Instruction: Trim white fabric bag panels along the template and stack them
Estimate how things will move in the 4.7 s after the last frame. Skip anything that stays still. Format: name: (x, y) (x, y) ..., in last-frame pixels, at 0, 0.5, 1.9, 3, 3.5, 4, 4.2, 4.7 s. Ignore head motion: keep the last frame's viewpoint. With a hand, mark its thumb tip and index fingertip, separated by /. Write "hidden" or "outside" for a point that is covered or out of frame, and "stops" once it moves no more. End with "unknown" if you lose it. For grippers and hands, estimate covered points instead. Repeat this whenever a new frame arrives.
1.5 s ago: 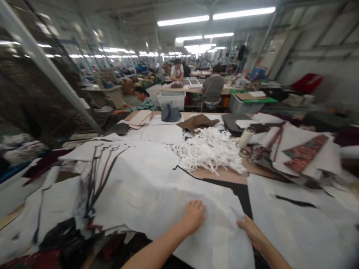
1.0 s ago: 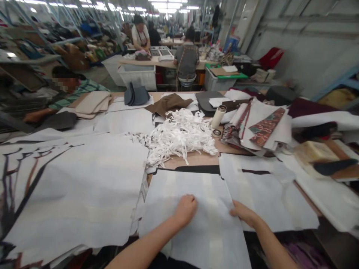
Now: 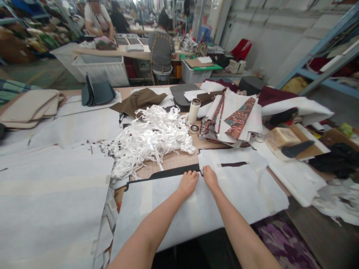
left hand: (196, 179)/(199, 175) (198, 176)/(199, 175) (200, 178)/(200, 177) (197, 178)/(201, 175) (177, 175)/(178, 170) (159, 182)/(160, 180) (137, 188)/(138, 186) (128, 190)/(131, 188)
right hand: (204, 168)/(203, 171) (203, 178)/(200, 177) (207, 182)/(204, 178) (206, 182)/(200, 178) (201, 174)/(196, 175) (177, 174)/(175, 176) (168, 175)/(165, 176) (137, 186)/(131, 186)

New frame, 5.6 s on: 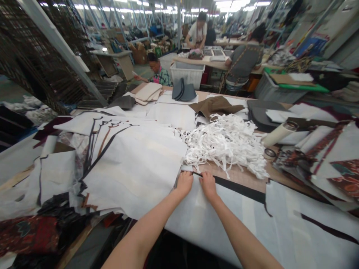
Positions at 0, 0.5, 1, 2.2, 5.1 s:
white fabric panel with black edging: (216, 220) (217, 221) (216, 218) (216, 218) (63, 177)
left hand: (192, 178)/(192, 178) (194, 174)/(196, 174) (195, 179)/(195, 177) (194, 180)/(197, 176) outside
right hand: (201, 178)/(200, 174) (202, 177)/(201, 175) (203, 182)/(200, 178) (264, 207)/(258, 203) unknown

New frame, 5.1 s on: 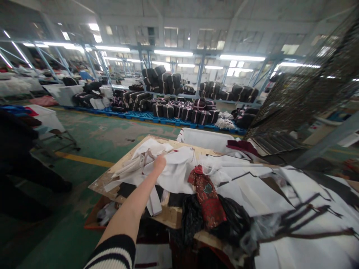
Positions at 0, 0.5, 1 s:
white fabric panel with brown strip: (175, 168) outside hidden
left hand: (163, 158)/(165, 158) outside unknown

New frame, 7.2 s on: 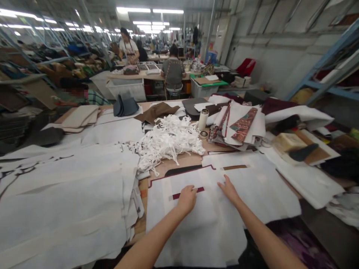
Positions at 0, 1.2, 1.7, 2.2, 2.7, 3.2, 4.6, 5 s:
white fabric panel with maroon strip: (194, 217) (188, 202) (187, 202) (188, 202) (190, 202) (190, 203) (191, 207) (190, 207)
left hand: (194, 196)/(198, 191) (210, 171)/(212, 168) (211, 171)/(212, 171) (211, 171)/(214, 173) (211, 172)/(214, 171) (198, 170)/(198, 168) (176, 180)/(178, 179) (168, 178)/(169, 179)

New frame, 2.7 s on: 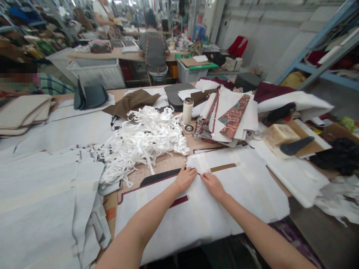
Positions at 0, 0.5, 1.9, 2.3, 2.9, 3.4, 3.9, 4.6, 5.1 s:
left hand: (195, 176)/(199, 174) (181, 173)/(181, 170) (153, 190)/(156, 187) (143, 188)/(145, 188) (137, 195)/(141, 191) (135, 195)/(139, 192) (135, 195)/(139, 193) (127, 196)/(131, 195) (123, 203)/(125, 200)
right hand: (203, 179)/(199, 176) (199, 171)/(195, 172) (196, 176)/(190, 173) (157, 185)/(153, 182) (147, 192)/(143, 191) (149, 188)/(145, 188) (142, 193)/(140, 193) (140, 193)/(140, 194) (131, 193)/(130, 192)

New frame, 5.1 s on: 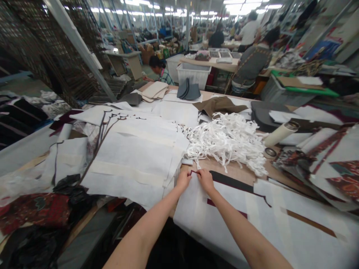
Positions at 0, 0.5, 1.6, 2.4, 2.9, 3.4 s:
white fabric panel with maroon strip: (224, 220) (223, 222) (224, 221) (223, 219) (195, 193) (161, 160)
right hand: (199, 174)/(197, 173) (195, 177)/(191, 173) (196, 177)/(194, 176) (250, 198)/(247, 201) unknown

